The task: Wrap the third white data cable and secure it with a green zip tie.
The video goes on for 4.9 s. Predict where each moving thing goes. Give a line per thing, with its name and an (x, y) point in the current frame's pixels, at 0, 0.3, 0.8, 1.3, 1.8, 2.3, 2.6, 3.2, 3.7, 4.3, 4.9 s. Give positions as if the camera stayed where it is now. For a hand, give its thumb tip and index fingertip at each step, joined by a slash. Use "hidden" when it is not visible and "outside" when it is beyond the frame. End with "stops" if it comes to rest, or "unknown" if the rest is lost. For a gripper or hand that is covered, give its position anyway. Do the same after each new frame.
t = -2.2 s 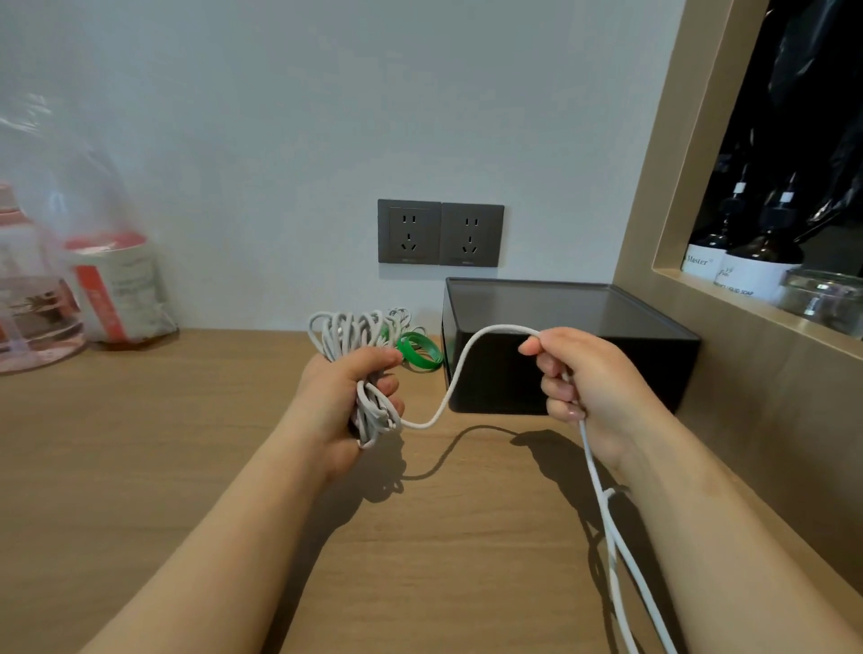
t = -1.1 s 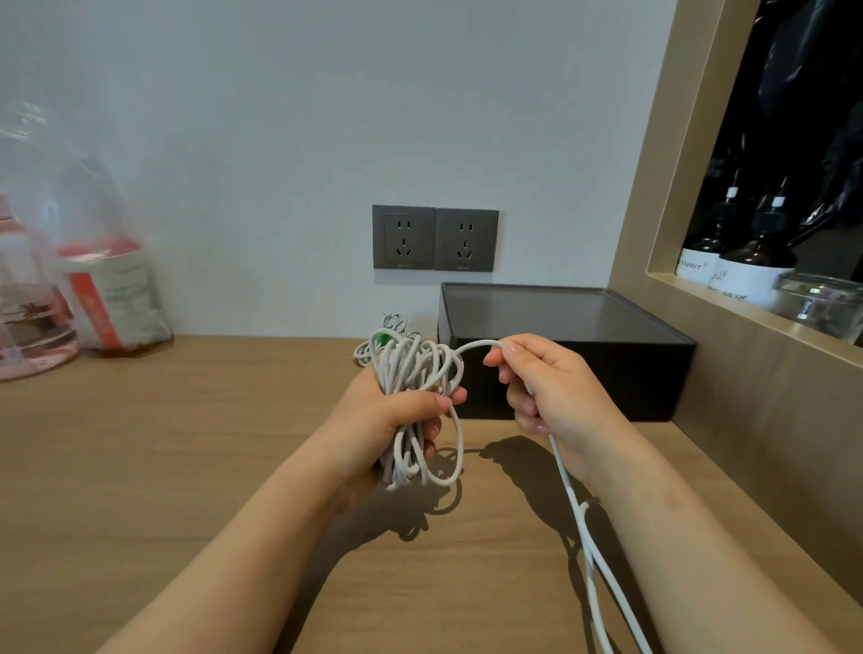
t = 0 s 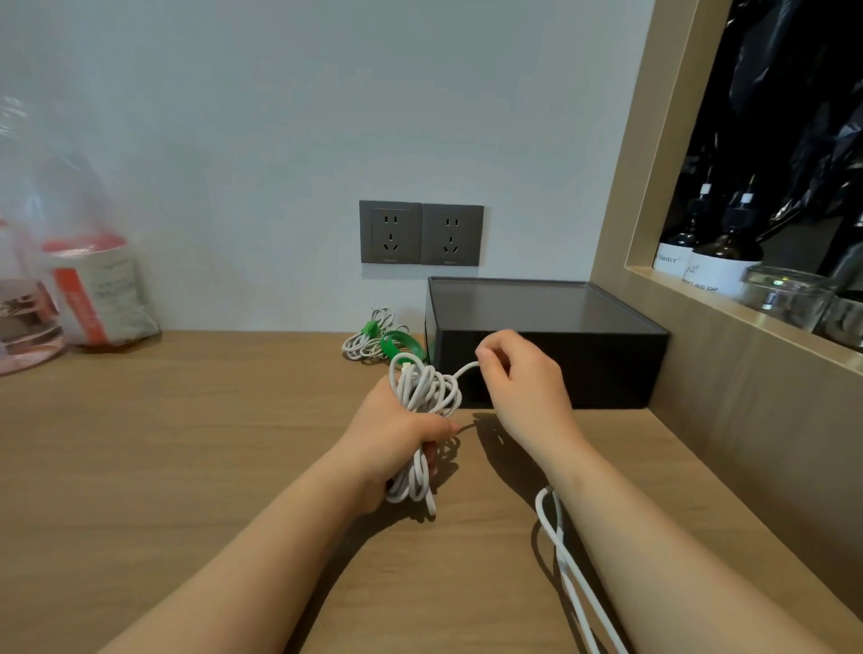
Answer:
white data cable: (421, 405) (421, 407) (432, 443) (444, 449) (457, 419) (461, 420) (471, 410) (466, 398) (503, 423) (497, 431) (500, 419)
left hand: (458, 426)/(447, 402) (454, 426)/(443, 399) (468, 466)/(444, 426) (477, 482)/(461, 446) (486, 435)/(457, 397) (496, 445)/(466, 402) (509, 438)/(486, 399) (490, 425)/(481, 381) (507, 432)/(497, 382) (502, 457)/(499, 399) (499, 425)/(492, 394)
right hand: (481, 345)/(472, 347) (494, 391)/(495, 385) (535, 549)/(568, 497) (634, 427)/(621, 417) (588, 373)/(593, 397) (576, 413)/(588, 369) (554, 395)/(546, 336) (527, 389)/(533, 425) (505, 397)/(496, 386) (481, 402)/(497, 379) (489, 382)/(508, 371)

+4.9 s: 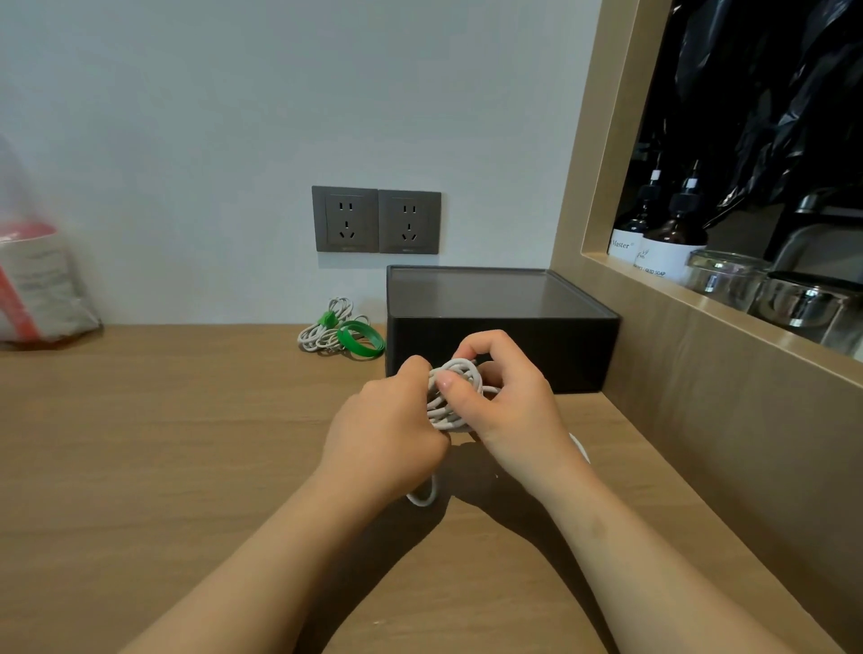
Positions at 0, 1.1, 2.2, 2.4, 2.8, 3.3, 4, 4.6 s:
white data cable: (445, 406) (398, 373) (314, 366) (290, 371) (364, 386) (401, 377) (436, 400) (433, 396)
left hand: (447, 412)/(439, 380) (435, 342)/(430, 348) (323, 327)/(308, 347) (301, 328)/(287, 348) (402, 369)/(393, 365) (436, 396)/(435, 369) (463, 428)/(465, 390) (465, 415)/(456, 383)
right hand: (431, 368)/(449, 356) (437, 374)/(421, 359) (498, 394)/(489, 406) (520, 380)/(507, 391) (491, 360)/(468, 369) (487, 350)/(461, 363) (509, 332)/(483, 346) (516, 324)/(490, 337)

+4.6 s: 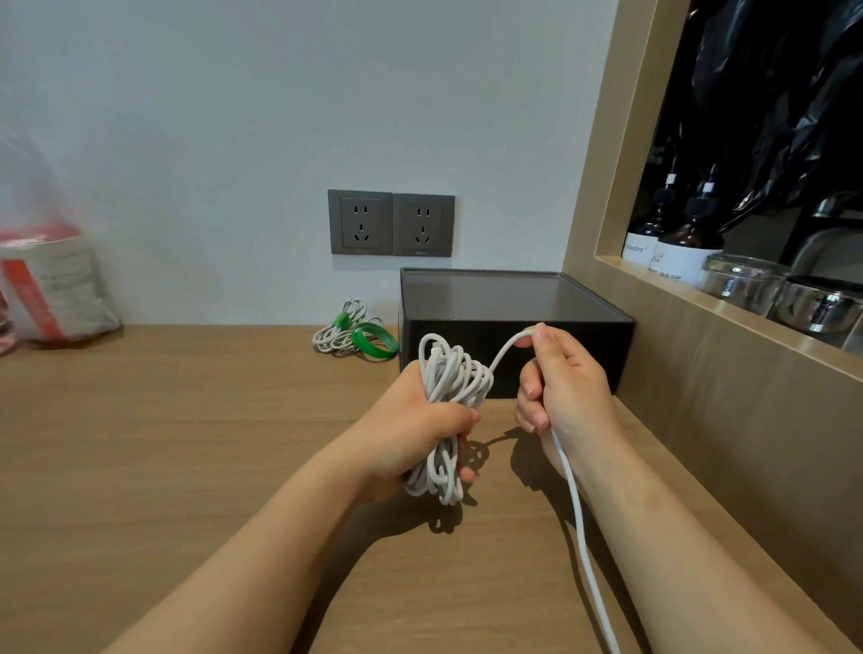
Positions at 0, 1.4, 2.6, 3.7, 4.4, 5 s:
white data cable: (450, 398) (408, 404) (402, 381) (341, 363) (296, 362) (343, 370)
left hand: (482, 417)/(473, 385) (439, 390)/(440, 392) (434, 371)/(413, 351) (356, 328)/(363, 319) (307, 323)/(302, 322) (372, 338)/(374, 338)
right hand: (533, 327)/(507, 339) (505, 357)/(484, 330) (434, 403)/(421, 399) (473, 392)/(485, 417) (483, 412)/(505, 454) (543, 362)/(527, 366)

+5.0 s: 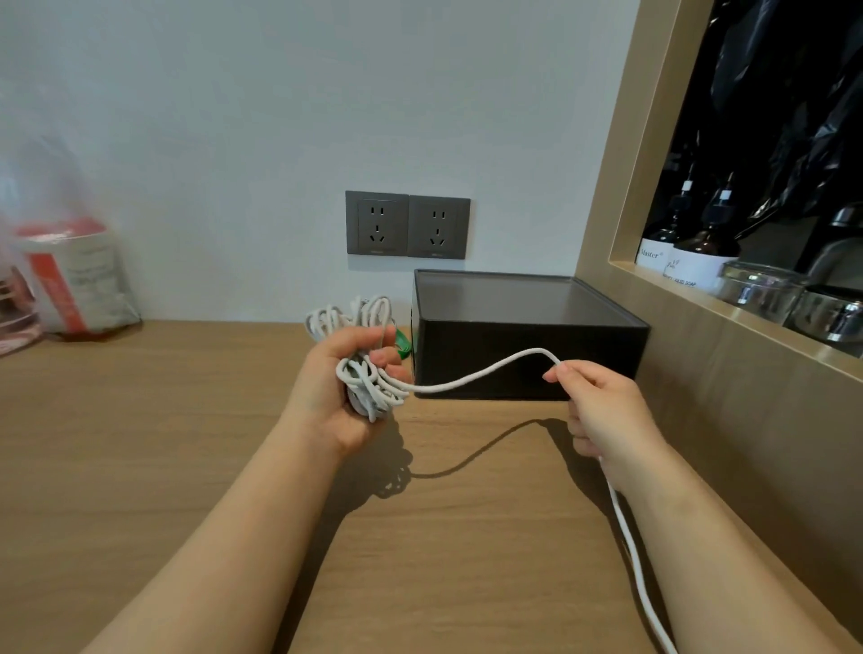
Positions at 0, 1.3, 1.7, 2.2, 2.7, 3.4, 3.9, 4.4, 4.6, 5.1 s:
white data cable: (361, 368) (464, 410) (464, 408) (459, 402) (443, 393) (402, 362) (433, 380) (440, 404) (416, 392) (425, 401)
left hand: (391, 337)/(393, 337) (516, 435)/(476, 374) (515, 427)/(479, 380) (508, 428)/(475, 379) (468, 416)/(460, 374) (426, 362)/(401, 340) (469, 402)/(457, 379) (481, 422)/(473, 414) (453, 380)/(439, 390) (456, 389)/(458, 379)
right hand: (557, 364)/(541, 369) (526, 345)/(512, 353) (523, 342)/(501, 346) (538, 346)/(513, 358) (519, 347)/(498, 356) (439, 411)/(442, 400) (525, 342)/(503, 341) (511, 350)/(497, 350) (484, 372)/(482, 372) (483, 377)/(479, 373)

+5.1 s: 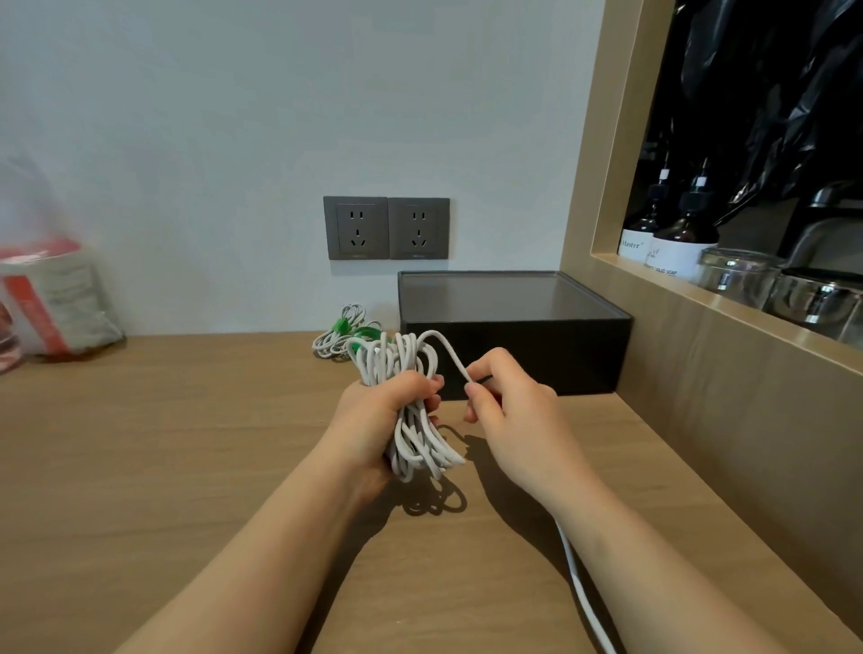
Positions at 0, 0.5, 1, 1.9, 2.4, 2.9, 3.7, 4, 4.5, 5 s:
white data cable: (407, 405) (401, 386) (337, 379) (379, 393) (435, 400) (440, 408) (308, 359) (383, 381) (399, 391) (394, 391)
left hand: (438, 391)/(441, 381) (426, 383)/(424, 365) (347, 347)/(344, 356) (413, 388)/(401, 378) (465, 421)/(467, 395) (475, 431)/(466, 388) (330, 347)/(313, 339) (411, 374)/(403, 366) (431, 389)/(428, 379) (421, 385)/(423, 373)
right hand: (464, 378)/(460, 374) (431, 395)/(439, 383) (488, 398)/(491, 404) (505, 358)/(488, 361) (484, 358)/(466, 362) (483, 354)/(466, 359) (464, 391)/(446, 408) (493, 371)/(477, 352) (480, 383)/(473, 346) (462, 395)/(448, 362)

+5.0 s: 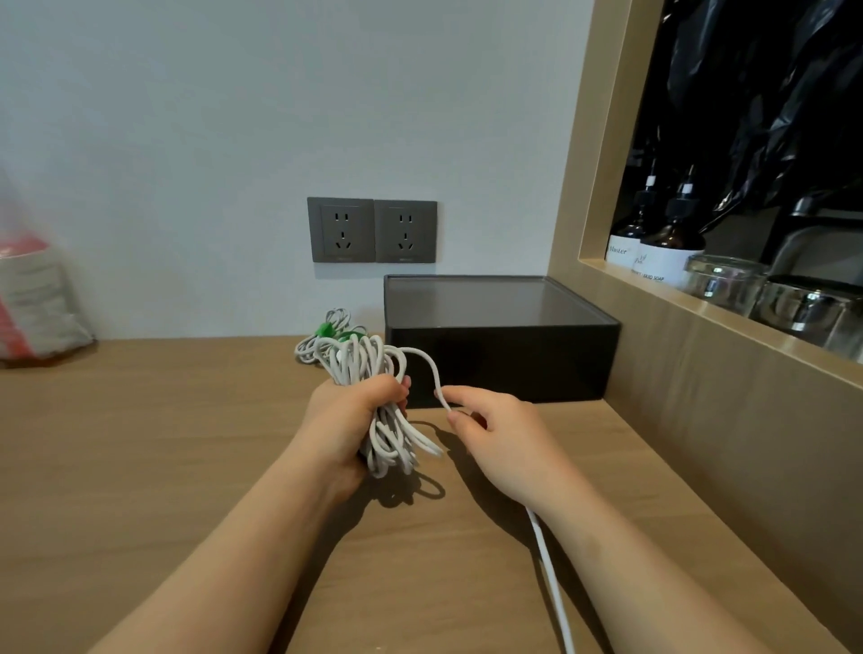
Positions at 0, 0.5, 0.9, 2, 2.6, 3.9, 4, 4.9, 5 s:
white data cable: (378, 399) (388, 396) (385, 398) (333, 383) (315, 376) (379, 397) (383, 397) (425, 421) (422, 419)
left hand: (406, 393)/(408, 380) (412, 406)/(413, 382) (411, 404)/(425, 374) (355, 353)/(354, 344) (352, 369)/(340, 365) (409, 406)/(411, 381) (412, 410)/(412, 378) (468, 445)/(466, 421) (460, 433)/(453, 416)
right hand: (448, 403)/(434, 369) (434, 423)/(403, 393) (427, 414)/(415, 406) (433, 433)/(440, 434) (487, 388)/(485, 405) (451, 373)/(444, 381) (450, 370)/(457, 380) (460, 364)/(464, 385) (457, 363)/(460, 387)

